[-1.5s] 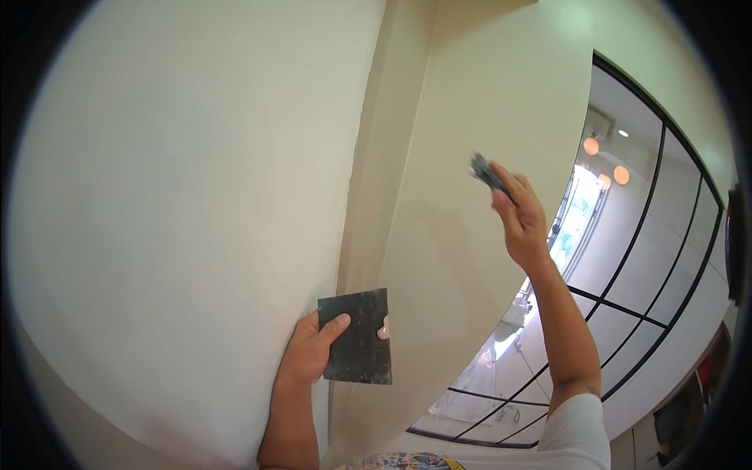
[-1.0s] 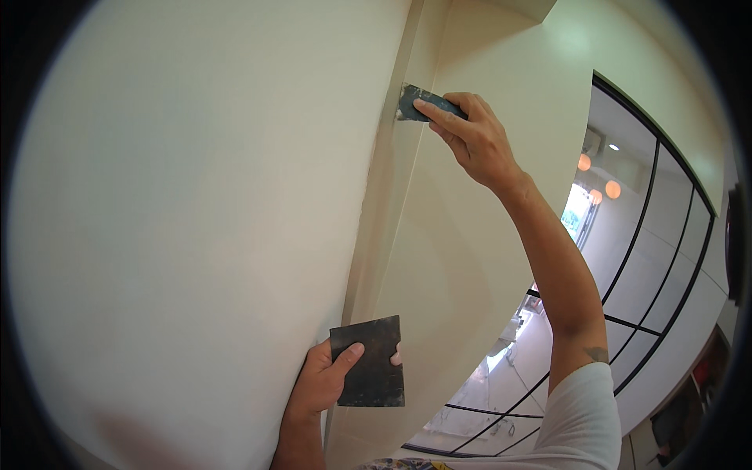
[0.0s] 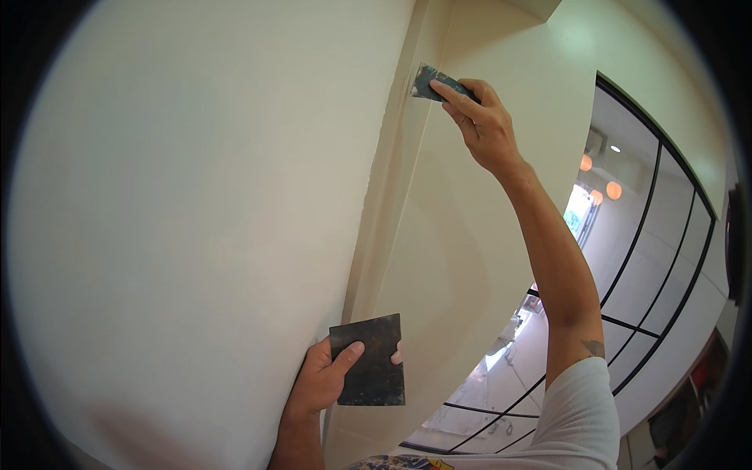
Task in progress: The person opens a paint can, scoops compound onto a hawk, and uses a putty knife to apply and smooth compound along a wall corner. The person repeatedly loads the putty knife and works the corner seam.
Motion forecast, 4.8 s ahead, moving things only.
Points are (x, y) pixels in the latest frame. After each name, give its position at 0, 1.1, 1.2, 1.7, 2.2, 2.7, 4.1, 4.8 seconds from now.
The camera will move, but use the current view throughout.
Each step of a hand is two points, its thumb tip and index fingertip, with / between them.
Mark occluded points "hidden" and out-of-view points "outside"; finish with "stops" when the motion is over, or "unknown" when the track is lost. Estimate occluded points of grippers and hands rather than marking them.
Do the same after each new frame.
wide dark metal plate (hawk): (369, 361) (370, 360) (371, 360) (372, 359) (373, 359) (374, 359) (350, 395) (371, 321)
small putty knife: (441, 86) (436, 51) (439, 50) (447, 32) (431, 62) (423, 102) (424, 48) (459, 286)
left hand: (358, 344)/(374, 336) (361, 343)/(377, 336) (362, 345)/(377, 337) (362, 343)/(378, 335) (365, 343)/(380, 336) (367, 342)/(383, 334) (319, 373)/(343, 355) (346, 291)/(358, 284)
right hand: (443, 108)/(433, 87) (447, 71)/(436, 52) (448, 70)/(437, 51) (441, 45)/(436, 32) (429, 77)/(425, 68) (422, 121)/(418, 110) (425, 51)/(430, 41) (470, 305)/(456, 292)

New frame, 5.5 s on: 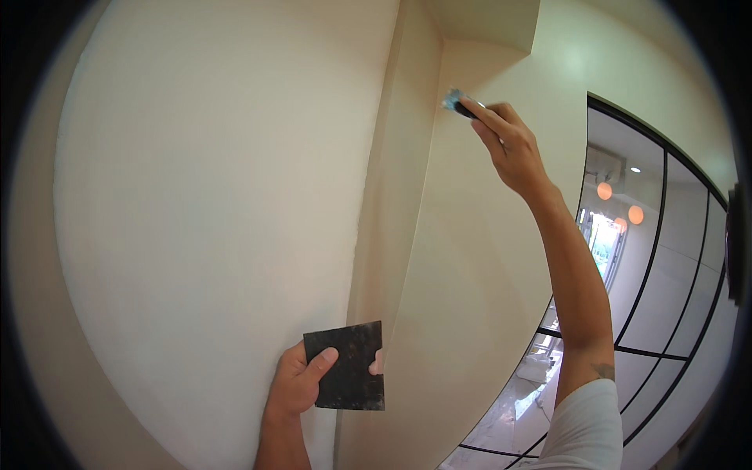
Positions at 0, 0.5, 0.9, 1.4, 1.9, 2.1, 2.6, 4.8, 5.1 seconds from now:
small putty knife: (464, 106) (417, 89) (419, 92) (421, 80) (420, 65) (420, 62) (426, 50) (407, 79) (402, 97)
left hand: (329, 349)/(345, 343) (336, 357)/(351, 350) (334, 358)/(349, 347) (336, 359)/(352, 347) (337, 358)/(353, 346) (336, 362)/(352, 350) (336, 360)/(352, 346) (342, 361)/(361, 344) (341, 358)/(359, 342)
right hand: (477, 123)/(465, 102) (428, 104)/(409, 89) (429, 106)/(412, 93) (431, 93)/(414, 80) (432, 79)/(416, 68) (431, 75)/(416, 65) (435, 60)/(421, 50) (415, 73)/(414, 72) (412, 96)/(413, 96)

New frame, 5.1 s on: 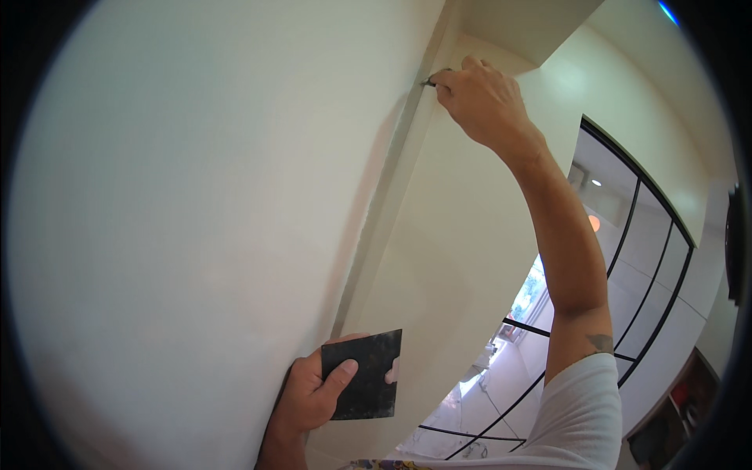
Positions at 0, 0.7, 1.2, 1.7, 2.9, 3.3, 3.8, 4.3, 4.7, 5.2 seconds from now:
wide dark metal plate (hawk): (363, 376) (354, 365) (349, 371) (352, 370) (395, 368) (370, 357) (370, 364) (360, 366) (346, 359) (355, 358)
small putty knife: (434, 81) (422, 207) (432, 70) (485, 20) (422, 330) (404, 338) (459, 341) (492, 273) (520, 76) outside
left hand: (350, 361)/(364, 342) (321, 346)/(355, 321) (323, 353)/(349, 330) (327, 348)/(342, 324) (390, 361)/(381, 341) (353, 340)/(365, 332) (357, 338)/(364, 326) (347, 343)/(348, 327) (336, 345)/(335, 328) (353, 361)/(349, 343)
right hand: (447, 84)/(443, 83) (428, 230)/(423, 208) (434, 78)/(432, 66) (486, 24)/(475, 23) (436, 335)/(425, 344) (419, 353)/(409, 346) (469, 348)/(460, 347) (500, 280)/(496, 273) (522, 88)/(524, 73) outside

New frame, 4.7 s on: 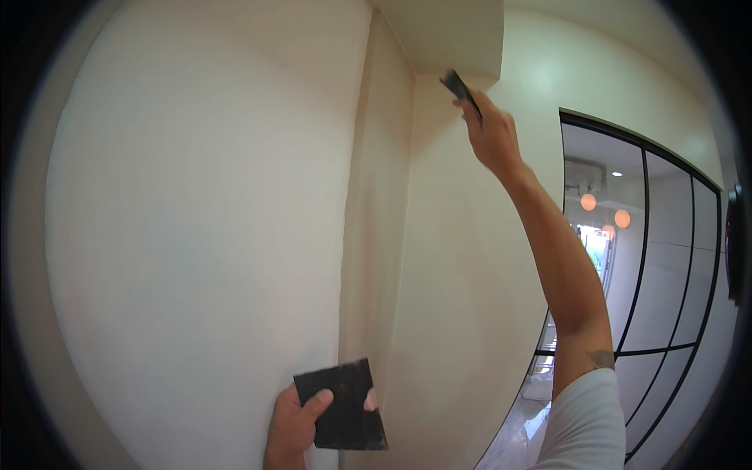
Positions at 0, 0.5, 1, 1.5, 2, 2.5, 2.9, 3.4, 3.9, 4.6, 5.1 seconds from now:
small putty knife: (459, 90) (396, 15) (392, 14) (401, 16) (401, 26) (391, 30) (390, 33) (399, 20) (384, 9) (383, 24) (398, 8)
left hand: (327, 393)/(331, 379) (343, 408)/(345, 393) (339, 407)/(343, 386) stops
right hand: (465, 102)/(463, 86) (408, 17)/(395, 10) (405, 11)/(389, 7) (412, 20)/(397, 12) (411, 30)/(396, 20) (405, 38)/(389, 27) (404, 40)/(390, 29) (408, 27)/(401, 20) (393, 3)/(397, 6) (392, 18)/(385, 25) (397, 10)/(393, 3)

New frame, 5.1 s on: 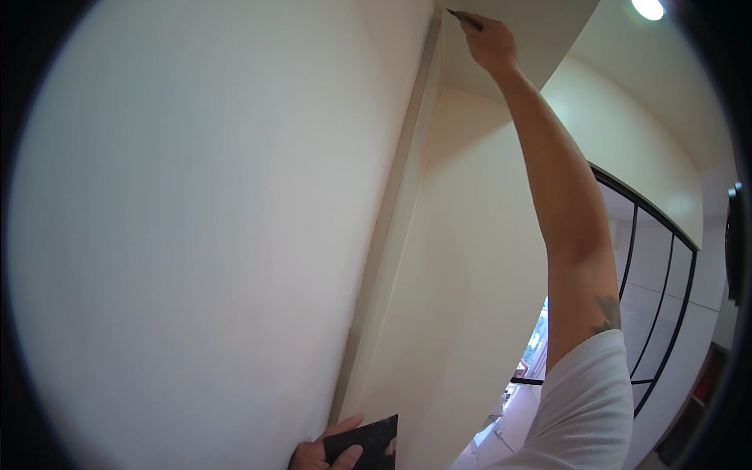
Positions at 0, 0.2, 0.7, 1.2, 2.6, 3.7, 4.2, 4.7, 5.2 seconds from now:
wide dark metal plate (hawk): (365, 446) (365, 447) (366, 443) (372, 437) (383, 440) (381, 440) stops
small putty knife: (464, 19) (456, 21) (451, 35) (456, 14) (470, 68) (464, 63) (455, 49) (455, 83) (441, 88)
left hand: (358, 446)/(357, 418) (356, 448)/(358, 420) (357, 447)/(361, 420) (365, 443)/(366, 418) (380, 433)/(377, 406) (378, 434)/(375, 411) (376, 435)/(375, 408) stops
right hand: (464, 20)/(458, 12) (452, 20)/(450, 12) (456, 41)/(450, 27) (466, 14)/(461, 12) (468, 69)/(466, 58) (468, 74)/(461, 53) (459, 44)/(455, 44) (464, 80)/(452, 76) (445, 104)/(442, 87)

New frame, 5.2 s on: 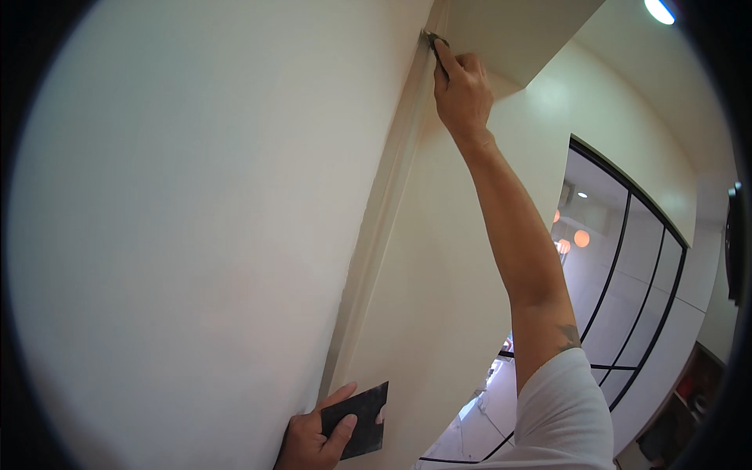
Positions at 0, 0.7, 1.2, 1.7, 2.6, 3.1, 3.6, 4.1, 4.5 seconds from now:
wide dark metal plate (hawk): (356, 421) (354, 422) (352, 422) (344, 424) (325, 427) (330, 422) (323, 420) (333, 437) (359, 467)
small putty knife: (436, 48) (438, 35) (454, 117) (403, 346) (430, 32) (438, 2) (456, 203) (395, 406) (374, 450)
left hand: (353, 418)/(351, 390) (352, 418)/(349, 389) (349, 418)/(347, 389) (326, 405)/(342, 386) (315, 416)/(306, 380) (322, 416)/(315, 380) (305, 406)/(307, 376) (306, 436)/(314, 421) outside/(345, 459)
right hand: (440, 65)/(437, 47) (456, 36)/(444, 35) (464, 134)/(441, 115) (422, 349)/(409, 337) (429, 39)/(430, 26) (439, 5)/outside (479, 204)/(459, 224) (402, 409)/(398, 421) (383, 454)/(376, 460)

